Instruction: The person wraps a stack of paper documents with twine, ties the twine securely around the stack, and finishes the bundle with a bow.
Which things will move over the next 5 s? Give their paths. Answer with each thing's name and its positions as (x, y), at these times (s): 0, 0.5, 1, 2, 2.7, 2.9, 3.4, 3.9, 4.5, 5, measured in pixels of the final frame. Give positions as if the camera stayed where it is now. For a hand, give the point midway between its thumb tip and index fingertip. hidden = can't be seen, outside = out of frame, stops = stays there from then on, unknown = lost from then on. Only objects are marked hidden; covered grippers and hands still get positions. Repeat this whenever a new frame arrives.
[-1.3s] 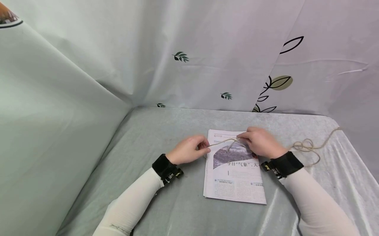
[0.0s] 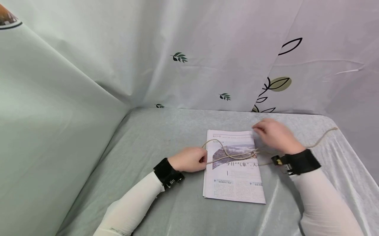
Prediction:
left hand: (201, 165) (190, 161) (164, 151) (187, 155) (165, 151) (151, 144) (131, 141) (137, 136) (183, 153) (170, 152)
right hand: (253, 131) (296, 140) (297, 148) (276, 155) (281, 160) (285, 159) (296, 155) (293, 153) (272, 161) (281, 162)

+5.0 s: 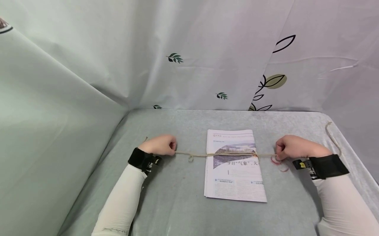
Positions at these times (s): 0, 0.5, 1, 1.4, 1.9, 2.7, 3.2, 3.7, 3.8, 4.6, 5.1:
stack of folded newspapers: (235, 165) (235, 165) (235, 165) (235, 165) (235, 165) (234, 164) (229, 157) (225, 154) (225, 154) (222, 152) (222, 152)
length of tan twine: (233, 154) (233, 155) (233, 154) (233, 153) (233, 152) (234, 151) (232, 147) (230, 147) stops
left hand: (168, 153) (150, 149) (176, 151) (192, 160) (202, 174) (208, 184) (191, 163) (179, 150) (179, 154) (190, 142) (180, 146)
right hand: (279, 159) (279, 158) (265, 157) (259, 153) (257, 147) (256, 146) (260, 148) (260, 153) (259, 152) (256, 161) (258, 156)

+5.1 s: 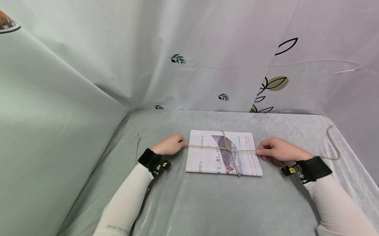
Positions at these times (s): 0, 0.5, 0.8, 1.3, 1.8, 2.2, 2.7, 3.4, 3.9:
stack of folded newspapers: (224, 153) (224, 153) (224, 153) (224, 153) (226, 153) (227, 153) (226, 152) (228, 131) (229, 138)
length of tan twine: (229, 149) (230, 151) (231, 151) (232, 150) (234, 152) (235, 151) (235, 151) (238, 133) (237, 137)
left hand: (182, 146) (181, 151) (184, 150) (183, 150) (186, 151) (188, 152) (189, 149) (189, 133) (188, 141)
right hand: (260, 157) (260, 156) (255, 150) (254, 147) (255, 152) (256, 152) (256, 150) (262, 131) (267, 138)

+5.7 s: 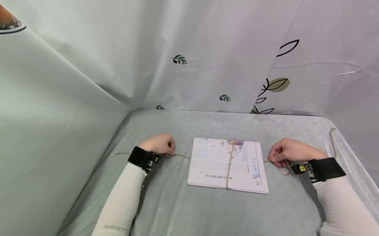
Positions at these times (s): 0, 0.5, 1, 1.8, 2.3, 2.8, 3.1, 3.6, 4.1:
left hand: (167, 155) (147, 140) (127, 120) (127, 102) (149, 107) (162, 147) (171, 143) (175, 139) (199, 145)
right hand: (271, 163) (271, 163) (272, 163) (272, 163) (271, 163) (271, 163) (271, 163) (271, 162) (264, 153)

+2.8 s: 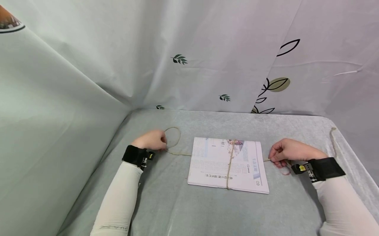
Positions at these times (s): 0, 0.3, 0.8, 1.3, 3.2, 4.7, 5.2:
length of tan twine: (229, 164) (229, 164) (229, 164) (230, 164) (231, 156) (231, 153) (231, 153)
left hand: (162, 147) (171, 143) (175, 139) (199, 145) (206, 153) (204, 158) (204, 158)
right hand: (272, 163) (272, 163) (271, 162) (264, 153) (297, 146) unknown

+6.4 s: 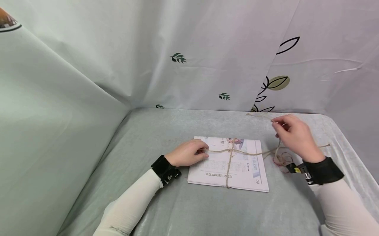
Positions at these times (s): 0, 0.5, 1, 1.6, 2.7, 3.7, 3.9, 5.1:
left hand: (206, 154) (210, 146) (214, 153) (201, 142) (185, 131) (192, 144) (194, 145) (205, 156)
right hand: (274, 123) (244, 141) (233, 153) (239, 149) (254, 133) (233, 161) (229, 169) (233, 169)

